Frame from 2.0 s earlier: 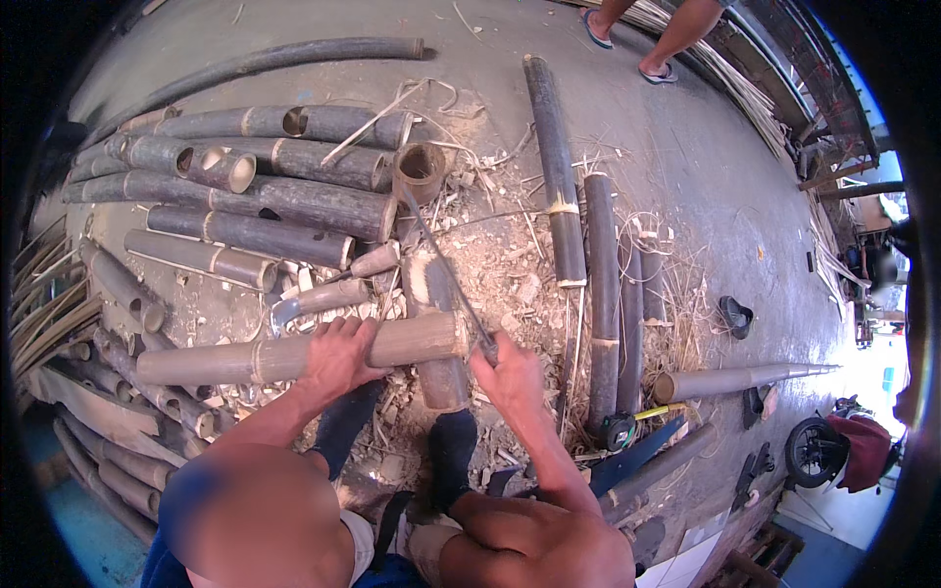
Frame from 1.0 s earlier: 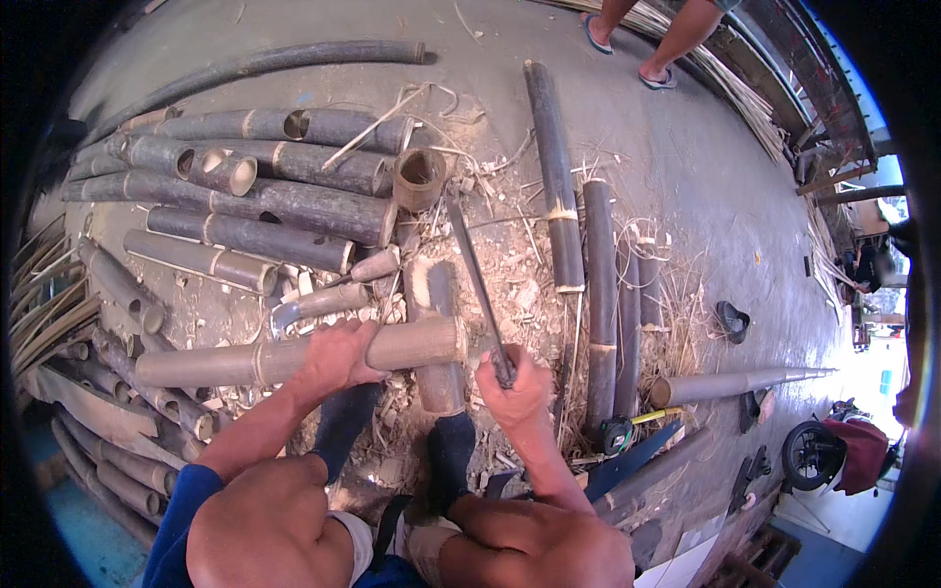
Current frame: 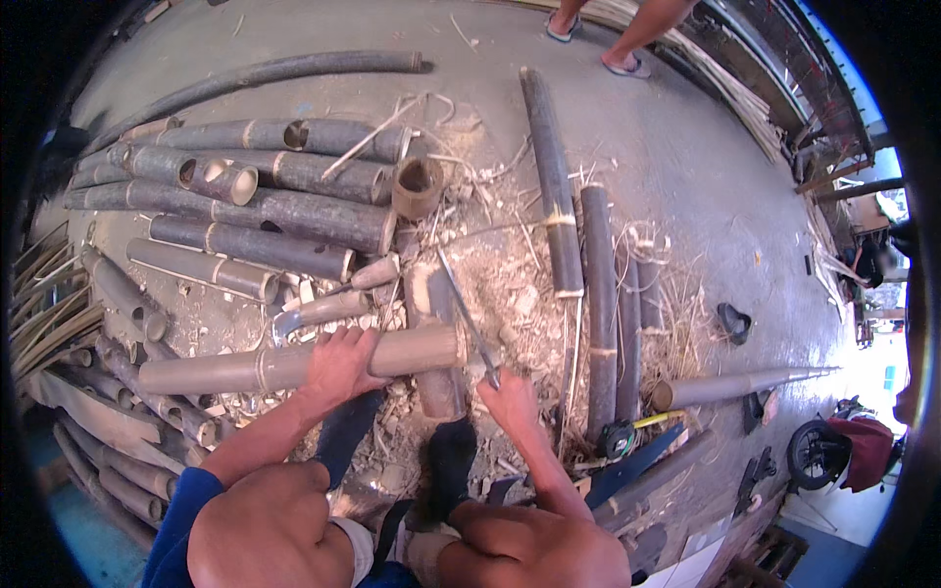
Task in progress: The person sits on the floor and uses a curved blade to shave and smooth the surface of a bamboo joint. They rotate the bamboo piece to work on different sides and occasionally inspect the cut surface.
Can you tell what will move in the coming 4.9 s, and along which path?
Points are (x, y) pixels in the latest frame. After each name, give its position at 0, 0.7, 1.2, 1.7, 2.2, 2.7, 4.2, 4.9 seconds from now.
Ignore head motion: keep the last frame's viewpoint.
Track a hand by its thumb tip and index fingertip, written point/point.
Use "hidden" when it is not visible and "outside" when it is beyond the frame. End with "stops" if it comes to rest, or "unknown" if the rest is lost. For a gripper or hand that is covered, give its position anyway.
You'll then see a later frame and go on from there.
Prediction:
long peeled tan bamboo tube: (303, 363) (303, 364) (293, 364) (287, 351) (299, 335) (294, 332) (311, 329) (319, 335)
long straight machete: (469, 319) (531, 375) (519, 325) stops
left hand: (384, 383)/(375, 337) (331, 389)/(324, 339) (308, 403)/(284, 385) (247, 334)/(254, 340) (256, 317)/(269, 320) (211, 285)/(211, 275) (403, 377)/(393, 328) (396, 376)/(390, 320)
right hand: (480, 376)/(493, 378) (522, 422)/(532, 427) (476, 368)/(499, 335) (482, 351)/(481, 353) (514, 389)/(518, 372) (691, 536)/(692, 519) (433, 406)/(476, 386) (421, 406)/(464, 387)

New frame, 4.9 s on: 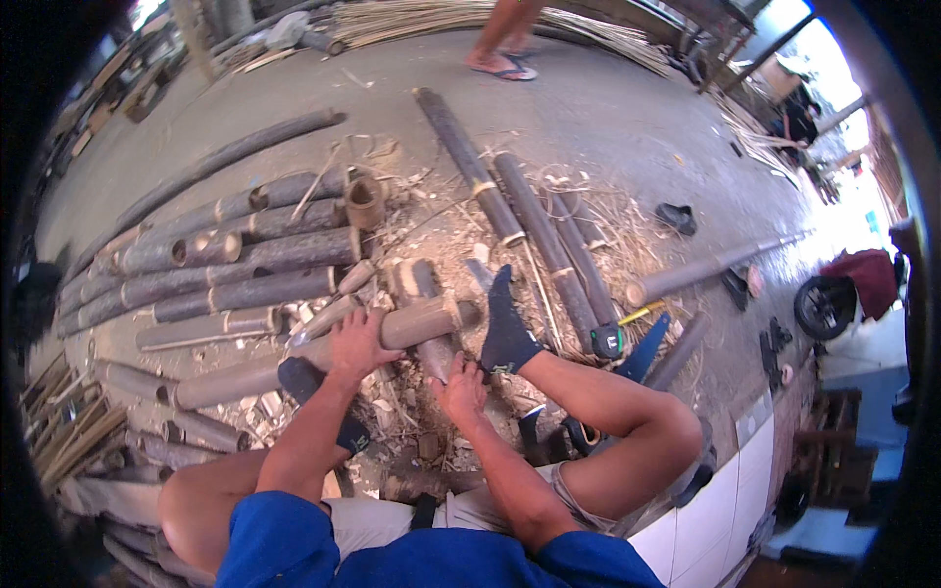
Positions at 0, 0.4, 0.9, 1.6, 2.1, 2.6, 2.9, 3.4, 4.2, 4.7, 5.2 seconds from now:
long peeled tan bamboo tube: (326, 354) (313, 356) (313, 358) (319, 354) (319, 355) (314, 362) (316, 361) (321, 363) (363, 339) (338, 334) (370, 338)
short dark bamboo joint: hidden hidden hidden hidden hidden hidden hidden hidden (670, 492) (645, 479) (707, 428)
left hand: (400, 358)/(379, 315) (406, 357)/(386, 311) (409, 355)/(387, 313) (406, 355)/(384, 318) (407, 356)/(386, 315) (412, 362)/(392, 324) (410, 365)/(393, 320) (402, 368)/(381, 325) (362, 359)/(344, 317) (356, 360)/(335, 320) (400, 311)/(382, 291)
right hand: (431, 382)/(462, 354) (439, 380)/(469, 349) (441, 380)/(470, 349) (436, 382)/(468, 351) (437, 380)/(468, 351) (443, 386)/(473, 357) (439, 385)/(468, 358) (429, 388)/(461, 361) (440, 330)/(448, 310) (616, 499)/(637, 508) (695, 465)/(663, 444)

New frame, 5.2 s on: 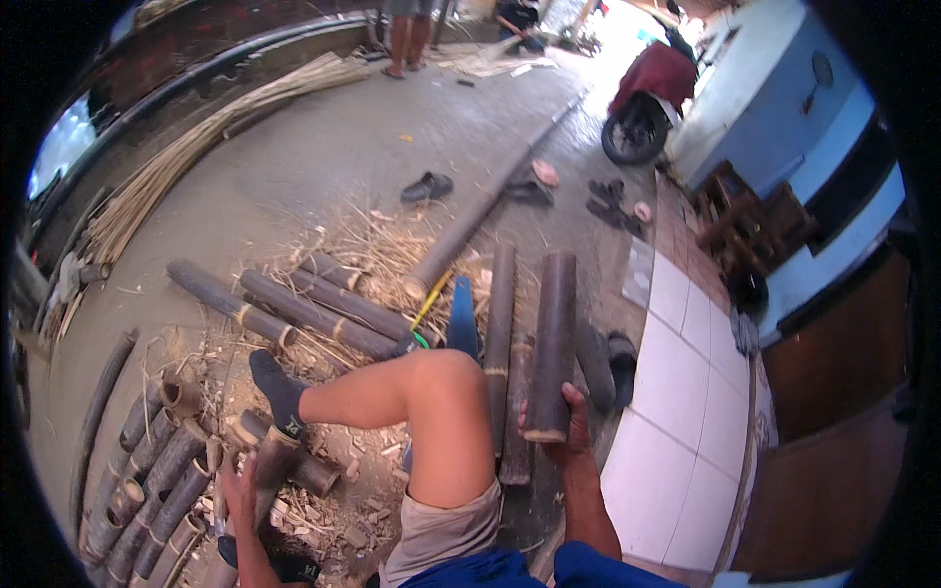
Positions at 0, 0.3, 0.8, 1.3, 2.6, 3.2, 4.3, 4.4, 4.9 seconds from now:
long peeled tan bamboo tube: (262, 488) (244, 533) stops
short dark bamboo joint: (551, 347) (347, 339) (243, 475) (256, 475) (214, 455) (190, 444) (209, 426) (205, 422) (206, 417)
curved-blade knife with wooden handle: (412, 471) (412, 471) (412, 471) (412, 471) hidden (340, 441) (307, 455) (328, 465) (333, 480)
left hand: (253, 457)/(237, 449) (290, 406)/(288, 381) (246, 465)/(263, 468) (249, 463)/(262, 467) (236, 457)/(210, 451) (206, 433)/(177, 431) (226, 414)/(191, 418) stops
right hand: (570, 386)/(528, 391) (385, 444)/(381, 403) (302, 522)/(294, 481) (519, 345)/(521, 349) (501, 400)/(504, 401) (344, 451)/(340, 456) (318, 468)/(329, 462) (332, 472)/(343, 468) (334, 492)/(341, 488)

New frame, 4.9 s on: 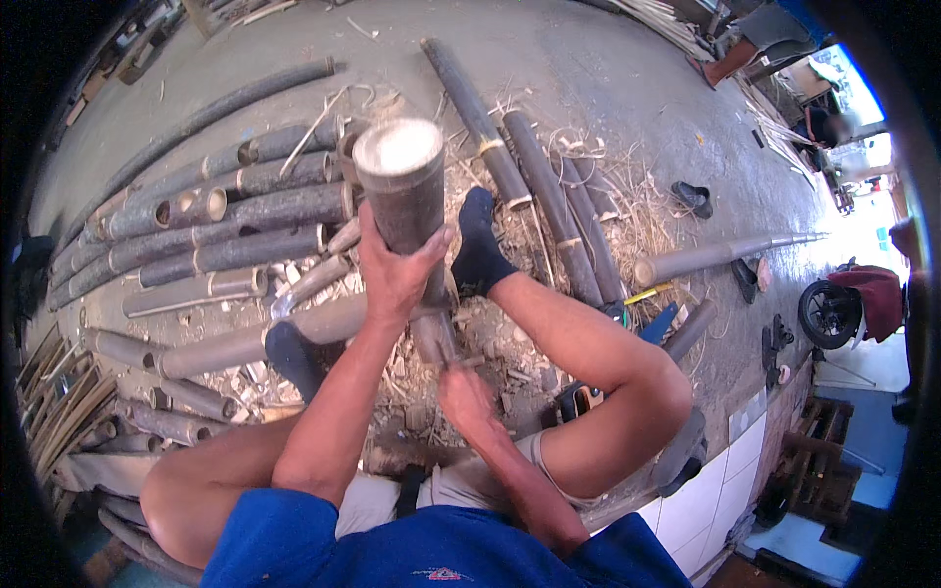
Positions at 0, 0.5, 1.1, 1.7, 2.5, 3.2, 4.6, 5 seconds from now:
short dark bamboo joint: (409, 213) (411, 208) (454, 190) (487, 184) stops
curved-blade knife with wooden handle: (450, 357) (438, 350) (408, 391) (417, 392) (414, 396) (412, 387) (426, 402) (426, 402)
left hand: (452, 230)/(397, 194) (453, 230)/(395, 196) (435, 223)/(408, 208) (382, 337)/(374, 295) (383, 341)/(373, 297) (381, 338)/(372, 289) (403, 333)/(387, 282) (400, 328)/(388, 282)
right hand: (440, 368)/(446, 368) (428, 364)/(431, 358) (414, 405)/(420, 396) (425, 396)/(426, 388) (424, 395)/(425, 385) (421, 388)/(422, 380) (678, 402)/(671, 404) (653, 398)/(652, 400)

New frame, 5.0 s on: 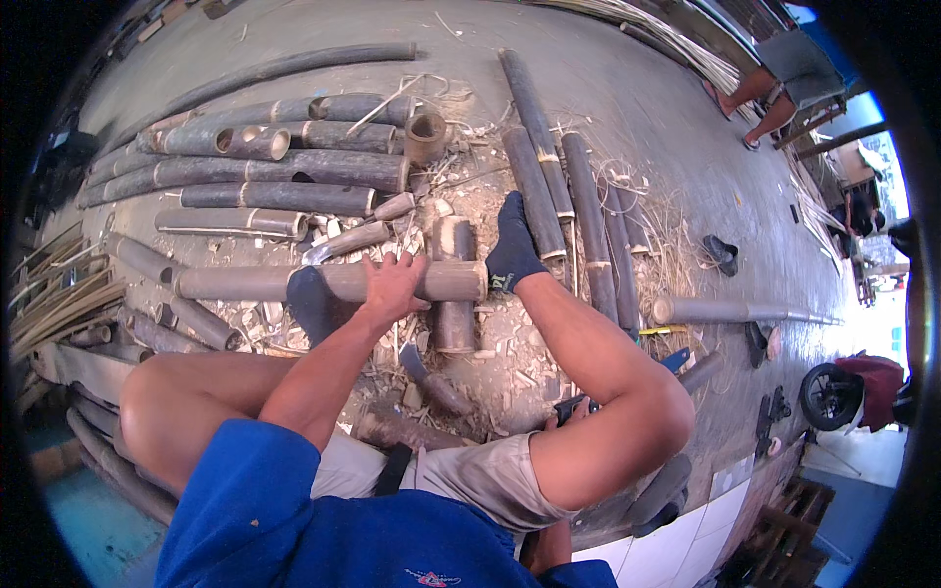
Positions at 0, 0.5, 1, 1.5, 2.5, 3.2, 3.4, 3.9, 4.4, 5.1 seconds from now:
hand saw with orange and black handle: (665, 366) (688, 417) (607, 308) (469, 327) (461, 292) (464, 329) (459, 288) (462, 291) (463, 335) (462, 272)
left hand: (422, 306)/(422, 260) (428, 304)/(423, 260) (455, 276)/(429, 261) (455, 273)/(423, 267) (453, 276)/(419, 269) (431, 307)/(425, 262) (431, 306)/(423, 264) (431, 303)/(427, 261) (431, 307)/(424, 264) (434, 289)/(428, 244)
right hand: (647, 432)/(645, 436) (712, 464)/(717, 457) (588, 436)/(625, 398) (465, 416)/(490, 380) (456, 379)/(479, 348) (458, 400)/(477, 367) (456, 379)/(474, 348) (460, 381)/(478, 349) (461, 392)/(478, 362) (462, 340)/(479, 312)

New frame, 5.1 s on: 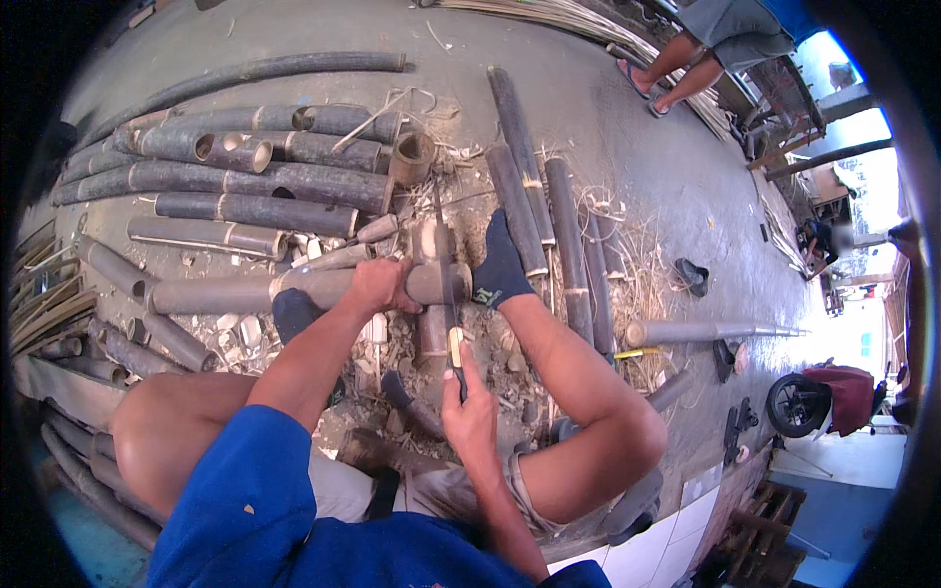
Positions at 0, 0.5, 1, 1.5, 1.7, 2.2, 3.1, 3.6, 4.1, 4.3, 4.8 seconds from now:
hand saw with orange and black handle: (448, 301) (451, 312) (446, 303) (453, 347) (449, 303) (448, 308) (443, 330) (448, 363) (448, 336) (443, 295) (448, 337)
right hand: (449, 369)/(465, 341) (454, 394)/(468, 366) (449, 402)/(464, 372) (451, 413)/(467, 381) (450, 402)/(465, 370) (448, 407)/(461, 376) (436, 408)/(453, 376) (440, 417)/(459, 384) (446, 410)/(460, 377) (442, 381)/(459, 348) (446, 413)/(460, 381)

